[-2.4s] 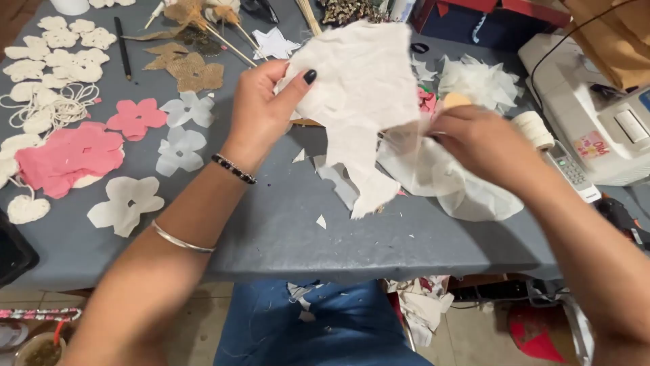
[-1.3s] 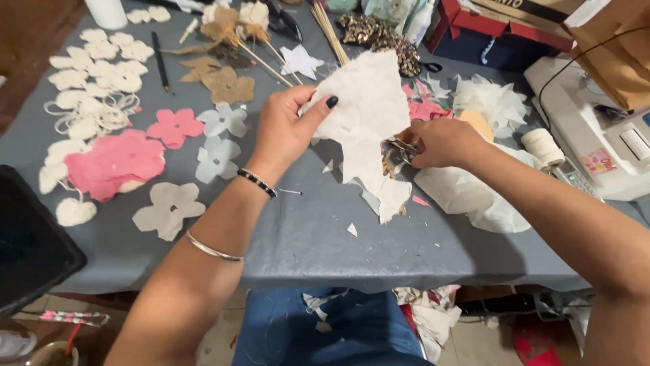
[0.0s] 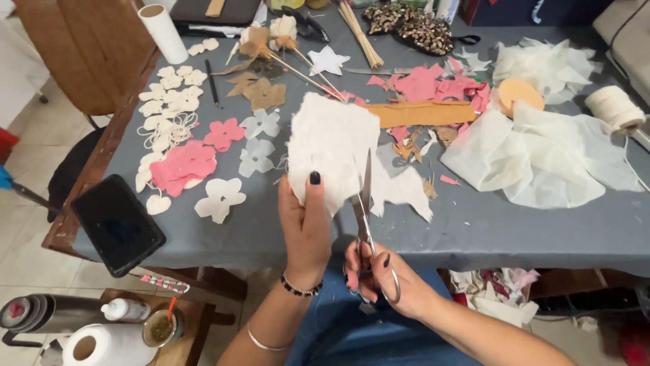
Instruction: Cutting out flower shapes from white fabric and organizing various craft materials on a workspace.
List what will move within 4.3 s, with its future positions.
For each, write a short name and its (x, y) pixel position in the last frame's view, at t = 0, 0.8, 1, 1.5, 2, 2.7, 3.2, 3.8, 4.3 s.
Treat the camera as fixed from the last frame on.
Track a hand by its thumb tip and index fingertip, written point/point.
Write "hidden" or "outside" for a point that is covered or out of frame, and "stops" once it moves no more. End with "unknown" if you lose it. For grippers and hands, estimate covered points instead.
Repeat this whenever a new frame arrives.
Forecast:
metal scissors: (365, 232) (373, 253) (386, 261) (410, 269) (407, 266) (410, 277) (446, 273) (460, 248) (460, 216)
white fabric piece: (330, 153) (331, 159) (339, 169) (348, 220) (339, 224) (341, 233) (369, 242) (374, 225) (387, 206)
jagged white fabric remnant: hidden hidden hidden hidden hidden hidden (424, 260) (419, 255) (421, 244)
left hand: (310, 178)/(319, 172) (303, 202)/(304, 176) (307, 212)/(317, 189) (331, 225)/(335, 242) (323, 229)/(328, 244) (322, 228)/(328, 242) (359, 233)/(351, 250) (363, 216)/(326, 237) (373, 198)/(352, 214)
right hand: (384, 254)/(359, 273) (381, 285)/(381, 295) (400, 301)/(394, 293) (425, 311)/(414, 300) (412, 304)/(418, 301) (424, 328)/(426, 308) (465, 324)/(465, 303) (452, 277)/(478, 277) (463, 257)/(487, 244)

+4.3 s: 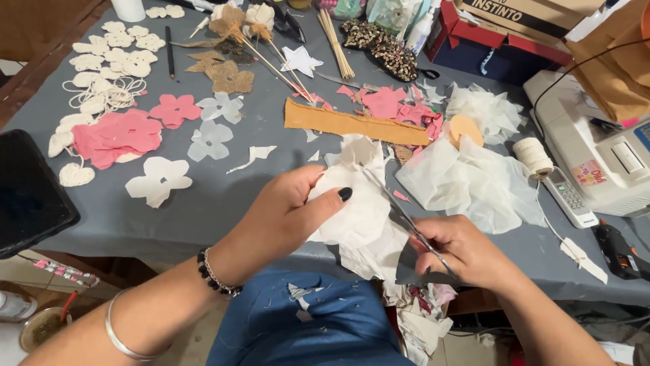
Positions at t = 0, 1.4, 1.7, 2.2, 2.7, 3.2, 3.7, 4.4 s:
metal scissors: (411, 226) (425, 185) (417, 178) (409, 248) (563, 104) (414, 102) (422, 112) (424, 111)
white fabric piece: (350, 205) (353, 192) (274, 234) (202, 269) (322, 206) (371, 132) (368, 142) (365, 142)
jagged white fabric remnant: (374, 249) (386, 227) (377, 226) (389, 212) (481, 129) (462, 157) stops
left hand: (338, 196)/(315, 209) (340, 184)/(329, 195) (263, 229)/(259, 243) (193, 267)/(203, 244) (308, 202)/(299, 213) (370, 128)/(366, 135) (361, 127)/(364, 135) (350, 127)/(353, 138)
right hand: (411, 264)/(431, 255) (421, 220)/(433, 221) (401, 205)/(419, 182) (387, 249)/(394, 234) (537, 110)/(569, 103) (381, 126)/(389, 125) (379, 135)/(384, 134) (381, 133)/(385, 134)

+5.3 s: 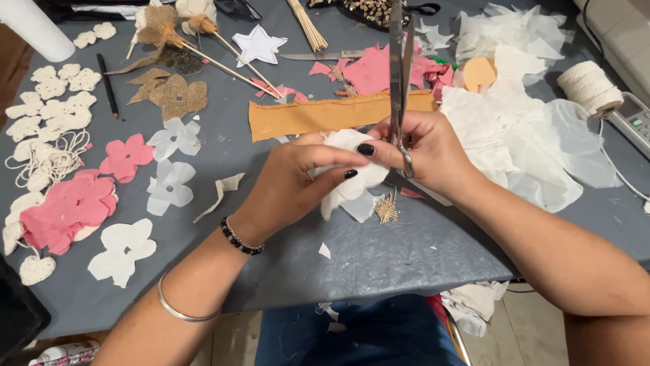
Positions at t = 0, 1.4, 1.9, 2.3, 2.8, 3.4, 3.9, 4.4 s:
metal scissors: (398, 104) (402, 108) (397, 109) (354, 152) (354, 149) (353, 156) (354, 152) (355, 150)
white fabric piece: (352, 168) (352, 147) (281, 74) (270, 71) (268, 78) (275, 89) (269, 83) (267, 82)
left hand: (350, 169)/(365, 163) (343, 167)/(359, 147) (280, 109)/(285, 73) (283, 112)/(265, 59) (283, 117)/(262, 63) (295, 127)/(276, 79) (286, 122)/(263, 71) (286, 123)/(268, 71)
right hand: (367, 147)/(371, 143) (365, 153)/(388, 156) (390, 143)/(367, 147) (344, 181)/(352, 180) (344, 183)/(357, 186) (342, 189)/(358, 192) (345, 190)/(364, 194) (348, 189)/(367, 194)

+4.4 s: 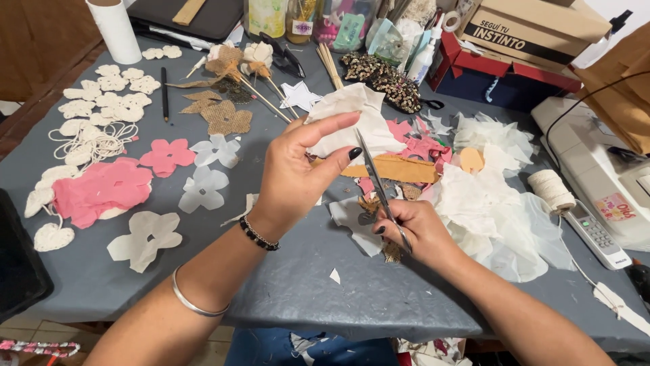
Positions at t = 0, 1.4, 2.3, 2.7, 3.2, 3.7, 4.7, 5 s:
metal scissors: (381, 193) (383, 199) (400, 284) (395, 292) (394, 294) (409, 296) (426, 280) (422, 270)
white fabric piece: (351, 122) (345, 148) (393, 236) (399, 248) (393, 253) (394, 261) (386, 256) (377, 243)
left hand: (356, 154)/(354, 115) (342, 137)/(331, 119) (390, 226)/(370, 219) (394, 239)/(372, 234) (388, 241)/(368, 238) (391, 247)/(362, 235) (395, 240)/(373, 220) (384, 228)/(365, 208)
right hand: (371, 224)/(382, 233) (382, 232)/(396, 235) (414, 332)/(383, 325) (403, 329)/(385, 324) (399, 333)/(387, 330) (403, 335)/(400, 331) (417, 317)/(424, 327) (419, 307)/(421, 319)

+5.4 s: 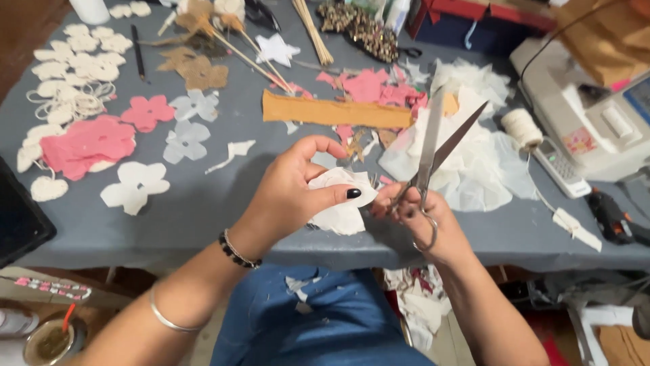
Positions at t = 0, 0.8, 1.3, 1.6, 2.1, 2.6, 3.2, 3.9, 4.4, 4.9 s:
metal scissors: (424, 178) (427, 199) (414, 217) (414, 219) (398, 236) (349, 265) (351, 261) (360, 265) (364, 269) (369, 258)
white fabric piece: (340, 200) (359, 214) (345, 213) (348, 214) (331, 207) (330, 209) (330, 206) (332, 209) (334, 210) (349, 208)
left hand: (346, 192)/(338, 158) (329, 214)/(328, 188) (346, 246)/(308, 227) (362, 265)/(371, 238) (326, 235)/(321, 210) (332, 233)/(326, 211) (331, 234)/(320, 208) (329, 238)/(325, 211) (327, 237)/(327, 213) (357, 307)/(337, 213)
right hand: (400, 207)/(376, 197) (384, 219)/(387, 225) (368, 228)/(375, 240) (370, 228)/(374, 243) (374, 261)/(361, 258) (348, 300)/(345, 299) (348, 299)/(351, 301) (347, 295)/(362, 300) (357, 297)/(363, 306) (380, 297)/(367, 300)

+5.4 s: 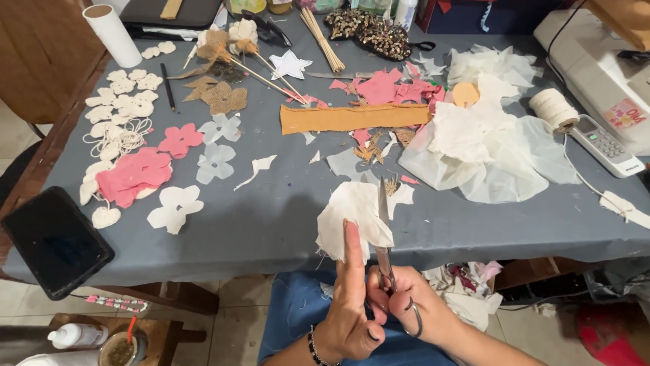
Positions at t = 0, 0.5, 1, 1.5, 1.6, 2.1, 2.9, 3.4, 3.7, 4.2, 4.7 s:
metal scissors: (384, 259) (383, 255) (385, 254) (401, 258) (402, 259) (404, 260) (413, 270) (415, 271) (413, 274) (417, 279) (414, 281)
white fabric piece: (353, 219) (366, 224) (358, 223) (362, 228) (363, 228) (346, 228) (358, 221) (359, 224) (353, 226) (353, 224) (355, 231)
left hand: (375, 327)/(347, 231) (394, 346)/(359, 240) (386, 331)/(351, 240) (382, 329)/(352, 238) (382, 329)/(354, 237) (351, 287)/(343, 234) (355, 249)/(353, 230) (347, 247)/(355, 228) (341, 242)/(358, 232) (337, 237)/(360, 231) (342, 239)/(366, 237)
right hand: (407, 299)/(389, 308) (405, 287)/(377, 307) (399, 285)/(390, 300) (399, 286)/(403, 300) (397, 287)/(402, 299) (404, 294)/(408, 307) (406, 297)/(418, 302) (406, 301)/(422, 310) (413, 309)/(424, 321) (407, 315)/(432, 318) (403, 313)/(430, 317)

